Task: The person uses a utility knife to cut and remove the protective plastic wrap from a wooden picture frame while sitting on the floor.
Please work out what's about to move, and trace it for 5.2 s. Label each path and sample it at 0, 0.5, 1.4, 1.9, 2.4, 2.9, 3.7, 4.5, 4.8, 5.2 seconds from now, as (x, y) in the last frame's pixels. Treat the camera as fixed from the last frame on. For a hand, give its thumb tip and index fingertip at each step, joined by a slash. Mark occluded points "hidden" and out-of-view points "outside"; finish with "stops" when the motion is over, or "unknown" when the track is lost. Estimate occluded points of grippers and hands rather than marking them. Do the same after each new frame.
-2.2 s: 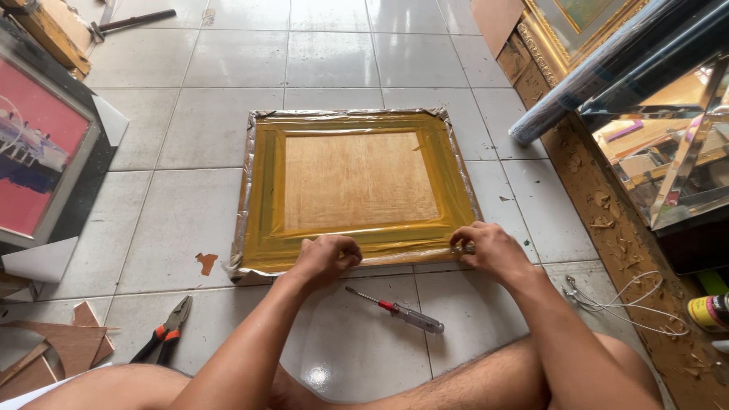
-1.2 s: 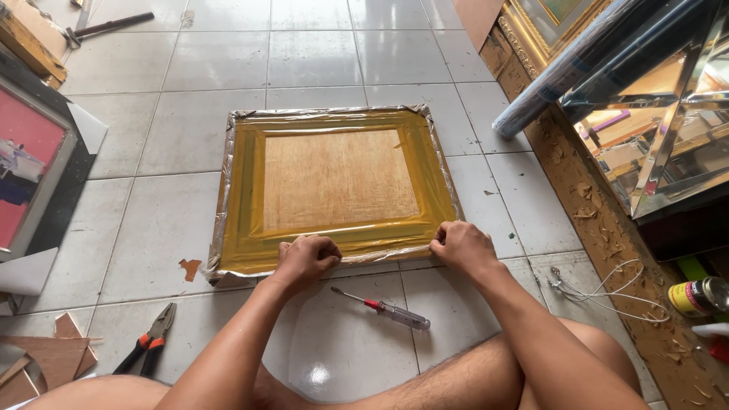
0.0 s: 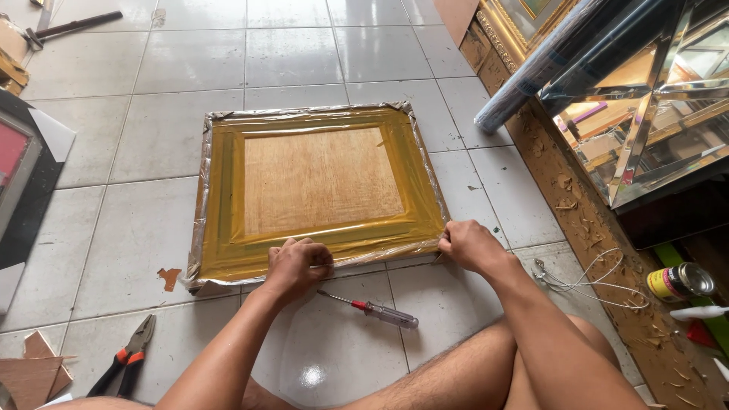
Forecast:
plastic-wrapped wooden picture frame: (319, 183) (318, 184) (318, 184) (318, 184) (321, 184) (319, 184) (321, 184) (292, 174) stops
screwdriver with clear and red handle: (370, 309) (370, 309) (370, 309) (370, 309) (370, 309) (370, 309) (370, 309) (370, 306) (441, 257) (453, 255)
left hand: (330, 272)/(329, 268) (328, 272)/(328, 268) (329, 272)/(329, 269) (329, 273)/(328, 269) (332, 272)/(330, 268) (330, 273)/(329, 268) (335, 272)/(332, 267) (290, 253)/(293, 240) (347, 277)/(358, 240) (351, 287)/(356, 242)
right hand: (443, 242)/(450, 250) (439, 254)/(445, 257) (459, 240)/(452, 234) (451, 253)/(444, 252) (446, 245)/(446, 243) (440, 259)/(450, 246) (453, 244)/(452, 239) (386, 328)/(378, 302) (446, 266)/(443, 263) (460, 265)/(449, 250)

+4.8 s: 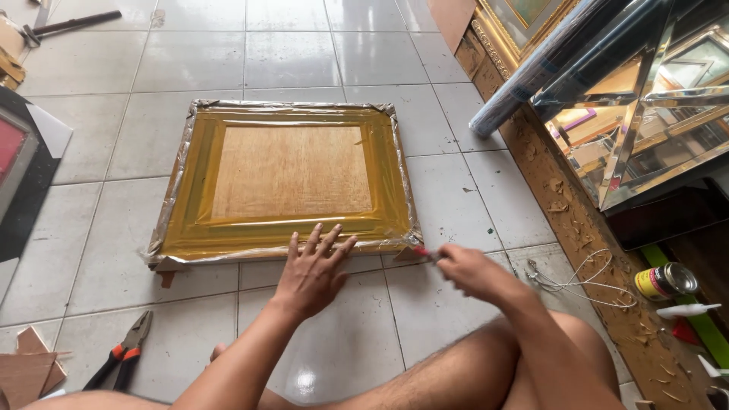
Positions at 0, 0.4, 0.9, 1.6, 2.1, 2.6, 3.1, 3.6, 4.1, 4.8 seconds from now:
screwdriver with clear and red handle: (435, 256) (447, 254) (438, 259) (435, 263) (427, 265) (411, 279) (448, 235) (434, 243) (441, 263) (417, 279)
left hand: (342, 276)/(353, 239) (346, 286)/(352, 241) (347, 292)/(354, 242) (350, 295)/(355, 244) (352, 296)/(356, 243) (353, 295)/(355, 244) stops
right hand: (440, 265)/(438, 263) (454, 264)/(443, 249) (442, 257)/(436, 256) (440, 260)/(436, 264) (426, 272)/(434, 272) (406, 272)/(406, 275) (429, 231)/(439, 243) (426, 250)/(429, 238) (440, 267)/(435, 252) (409, 275)/(408, 278)

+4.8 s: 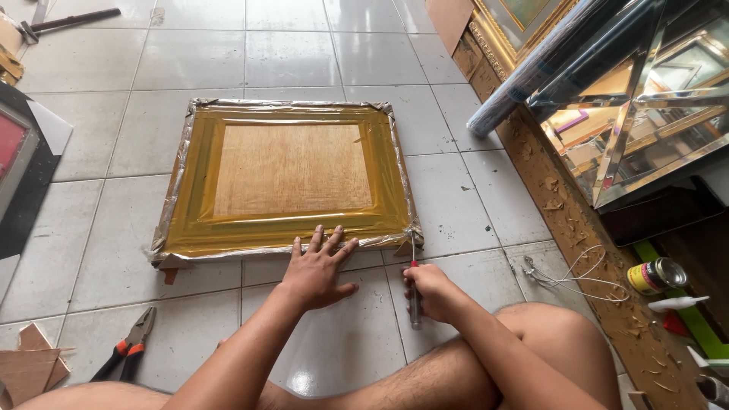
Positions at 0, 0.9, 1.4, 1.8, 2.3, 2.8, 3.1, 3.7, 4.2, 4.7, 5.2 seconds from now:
screwdriver with clear and red handle: (413, 276) (423, 231) (431, 226) (448, 241) (448, 240) (452, 238) (448, 235) (456, 234) (450, 233) (461, 228) (463, 228)
right hand: (406, 271)/(404, 275) (420, 233)/(411, 224) (412, 225)/(420, 223) (451, 242)/(441, 241) (445, 239)/(436, 237) (449, 240)/(440, 239) (442, 236)/(432, 233) (451, 235)/(442, 234) (441, 233)/(433, 235) (454, 229)/(444, 233) (459, 228)/(447, 229)

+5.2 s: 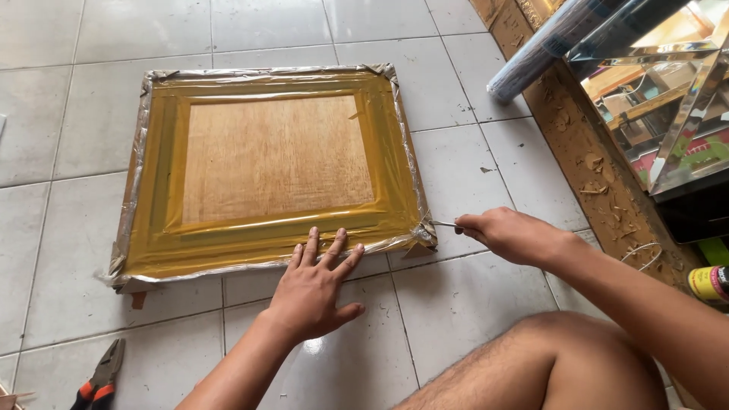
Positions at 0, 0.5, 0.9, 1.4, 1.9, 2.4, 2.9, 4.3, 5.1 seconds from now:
screwdriver with clear and red handle: (473, 228) (466, 231) (460, 226) (469, 217) (439, 222) (437, 215) (438, 224) (448, 219) (450, 220)
left hand: (360, 309)/(361, 248) (353, 310)/(357, 250) (351, 305)/(355, 245) (356, 303)/(360, 247) (356, 297)/(359, 246) stops
right hand: (468, 229)/(454, 228) (476, 232)/(453, 216) (463, 228)/(443, 218) (448, 222)/(449, 218) (440, 186)/(431, 230) (423, 222)/(426, 229) (419, 222)/(426, 233) (427, 227)/(418, 219) (426, 223)/(427, 224)

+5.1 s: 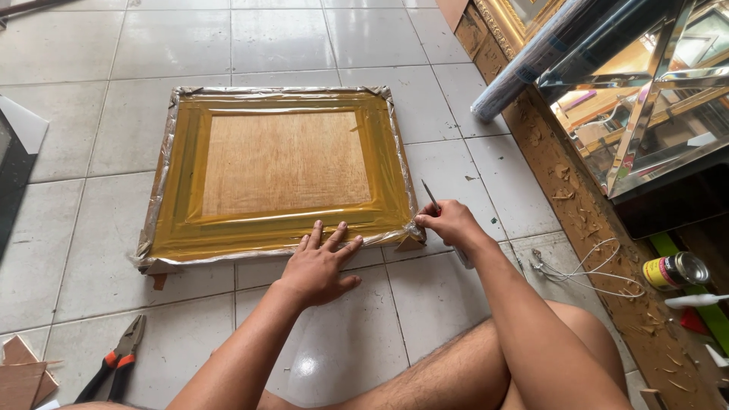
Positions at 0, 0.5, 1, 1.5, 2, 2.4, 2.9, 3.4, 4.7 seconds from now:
screwdriver with clear and red handle: (443, 218) (433, 216) (443, 217) (439, 219) (444, 211) (430, 222) (421, 226) (424, 220) (427, 220)
right hand: (421, 221)/(422, 222) (414, 215)/(417, 220) (420, 219)/(419, 217) (422, 230)/(422, 230) (435, 217)/(434, 212) (411, 230)/(416, 229) (403, 236)/(401, 226) (410, 230)/(410, 225) (420, 231)/(413, 228)

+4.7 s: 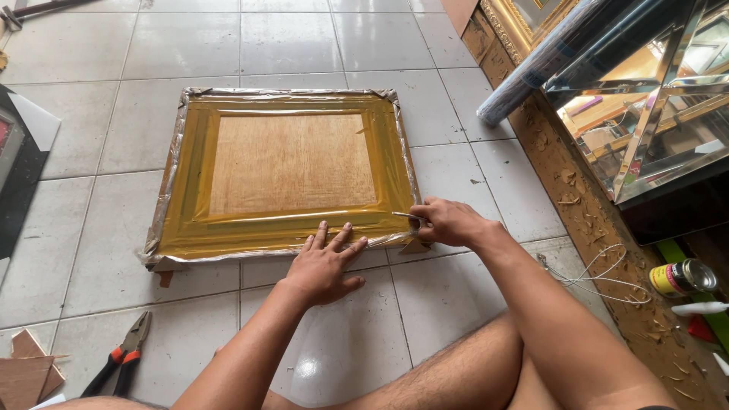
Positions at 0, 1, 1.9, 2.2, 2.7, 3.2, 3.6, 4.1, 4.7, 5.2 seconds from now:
screwdriver with clear and red handle: (432, 221) (433, 252) (433, 224) (455, 237) (456, 239) (458, 242) (454, 246) (450, 249) (440, 232) (434, 229)
right hand: (425, 232)/(418, 229) (422, 245)/(423, 244) (416, 226)/(421, 229) (434, 221)/(433, 225) (430, 225)/(432, 225) (445, 225)/(446, 230) (445, 245)/(441, 251) (434, 245)/(432, 252) (412, 232)/(425, 247) (420, 231)/(423, 237)

